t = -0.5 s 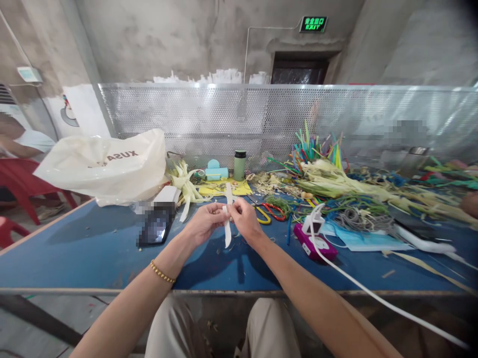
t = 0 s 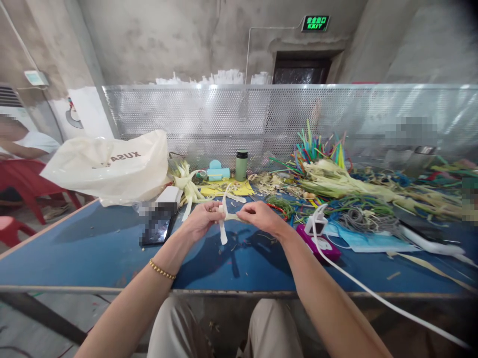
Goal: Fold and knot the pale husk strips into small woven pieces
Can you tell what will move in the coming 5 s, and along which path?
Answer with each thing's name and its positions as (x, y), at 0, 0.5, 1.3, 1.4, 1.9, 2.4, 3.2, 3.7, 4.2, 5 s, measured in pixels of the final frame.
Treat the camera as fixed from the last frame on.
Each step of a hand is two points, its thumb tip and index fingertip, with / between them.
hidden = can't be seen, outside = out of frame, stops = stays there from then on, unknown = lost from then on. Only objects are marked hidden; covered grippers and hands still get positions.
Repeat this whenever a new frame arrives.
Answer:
knotted pale husk strips: (223, 211) (220, 212) (223, 212) (222, 212) (222, 212) (226, 217) (230, 227) (231, 216) (232, 214) (224, 208)
left hand: (230, 217)/(228, 208) (226, 218)/(224, 205) (228, 220)/(229, 210) (228, 219)/(229, 209) (229, 220)/(229, 208) (231, 226)/(231, 208) (233, 230)/(228, 223) (236, 225)/(231, 214) (234, 221)/(228, 213) (228, 208)/(224, 209)
right hand: (238, 212)/(245, 221) (244, 205)/(249, 209) (245, 208)/(245, 213) (241, 207)/(241, 212) (235, 211)/(238, 216) (234, 215)/(229, 214) (217, 212)/(216, 212) (239, 188)/(235, 195) (229, 205)/(236, 214) (221, 216)/(229, 225)

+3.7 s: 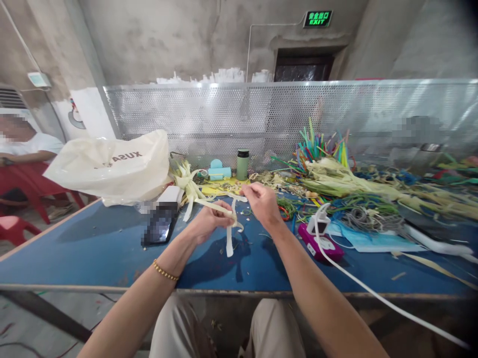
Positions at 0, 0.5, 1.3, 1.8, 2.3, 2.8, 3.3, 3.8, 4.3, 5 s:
knotted pale husk strips: (232, 216) (233, 214) (225, 208) (222, 207) (220, 205) (224, 209) (223, 208) (224, 209) (226, 209) (229, 212)
left hand: (237, 224)/(232, 214) (236, 221)/(230, 213) (229, 207)/(225, 209) (222, 199)/(217, 208) (221, 200)/(218, 204) (227, 203)/(224, 209) (226, 202)/(222, 210) (228, 203)/(225, 209) (227, 200)/(227, 214) (232, 209)/(227, 217)
right hand: (240, 188)/(236, 195) (230, 205)/(237, 213) (222, 216)/(230, 225) (224, 219)/(230, 226) (227, 213)/(232, 222) (227, 215)/(223, 209) (231, 212)/(228, 212) (229, 220)/(228, 222) (229, 213)/(234, 221) (231, 204)/(233, 212)

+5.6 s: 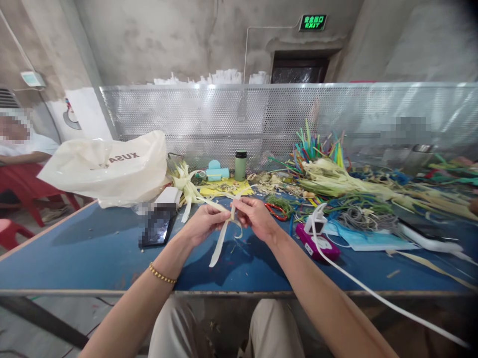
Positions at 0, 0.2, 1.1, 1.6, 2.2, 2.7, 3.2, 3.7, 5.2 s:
knotted pale husk strips: (231, 214) (230, 213) (232, 217) (218, 204) (221, 208) (221, 208) (230, 216) (231, 219) (223, 207)
left hand: (233, 215)/(229, 221) (233, 212)/(231, 219) (236, 226)/(231, 227) (225, 203)/(218, 211) (226, 204)/(220, 212) (227, 207)/(222, 214) (235, 220)/(231, 225) (238, 225)/(234, 228) (226, 208)/(224, 206)
right hand: (233, 201)/(235, 211) (230, 206)/(235, 213) (236, 201)/(238, 199) (232, 204)/(234, 201) (223, 218)/(227, 227) (225, 209)/(232, 221) (227, 212)/(230, 216) (224, 210)/(225, 212) (225, 208)/(230, 218)

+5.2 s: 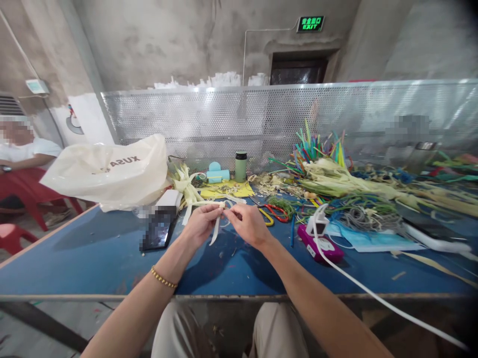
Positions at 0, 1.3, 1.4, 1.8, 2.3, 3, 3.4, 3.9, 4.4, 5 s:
knotted pale husk strips: (223, 209) (226, 207) (229, 207) (230, 210) (232, 213) (234, 220) (233, 221) (232, 220) (224, 207) (223, 209)
left hand: (226, 211)/(224, 209) (228, 209)/(227, 210) (230, 211)/(229, 212) (232, 213)/(234, 218) (234, 216)/(232, 222) (239, 226)/(237, 229) (240, 227)/(237, 229) (236, 219)/(234, 226) (223, 205)/(219, 205) (224, 208)/(220, 208)
right hand: (226, 210)/(230, 220) (229, 205)/(234, 219) (232, 202)/(234, 215) (233, 206)/(228, 207) (231, 204)/(238, 215) (232, 212)/(235, 216) (227, 211)/(232, 215) (228, 209)/(230, 214) (222, 213)/(226, 220) (225, 210)/(227, 214)

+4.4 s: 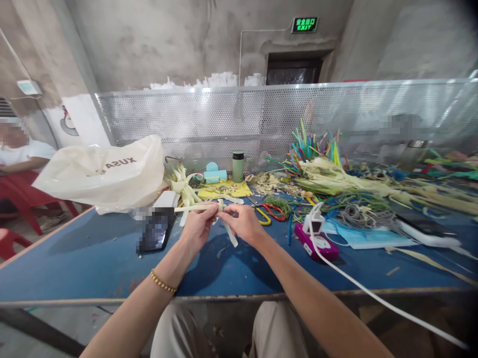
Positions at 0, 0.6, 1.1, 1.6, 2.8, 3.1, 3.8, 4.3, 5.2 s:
left hand: (219, 205)/(216, 205) (221, 208)/(217, 208) (220, 210)/(216, 210) (222, 209)/(220, 211) (226, 212)/(224, 211) (225, 211)/(223, 208) (226, 213)/(224, 214) (228, 214)/(225, 219) (224, 210)/(222, 217)
right hand: (219, 213)/(222, 220) (221, 210)/(224, 214) (222, 210)/(223, 213) (222, 207)/(226, 213) (231, 203)/(229, 209) (232, 204)/(231, 207) (227, 210)/(228, 209) (236, 199)/(232, 205) (225, 212)/(227, 218)

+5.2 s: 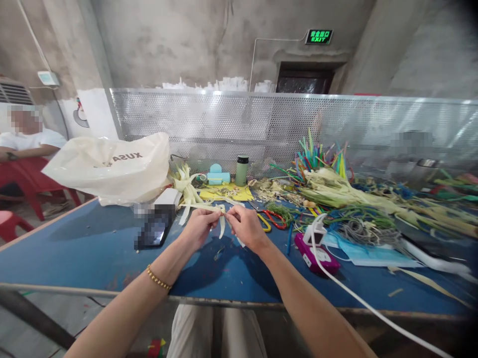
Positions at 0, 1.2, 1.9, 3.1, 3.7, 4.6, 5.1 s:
knotted pale husk strips: (222, 210) (226, 211) (226, 212) (229, 214) (231, 220) (229, 225) (230, 230)
left hand: (226, 212)/(223, 219) (228, 214)/(223, 222) (227, 214)/(224, 222) (231, 218)/(229, 223) (236, 225)/(230, 230) (236, 231)/(231, 234) (238, 237)/(234, 237)
right hand: (226, 215)/(227, 221) (230, 212)/(229, 215) (227, 210)/(232, 215) (229, 208)/(228, 214) (233, 206)/(231, 212) (227, 218)/(228, 220) (224, 221)/(224, 222)

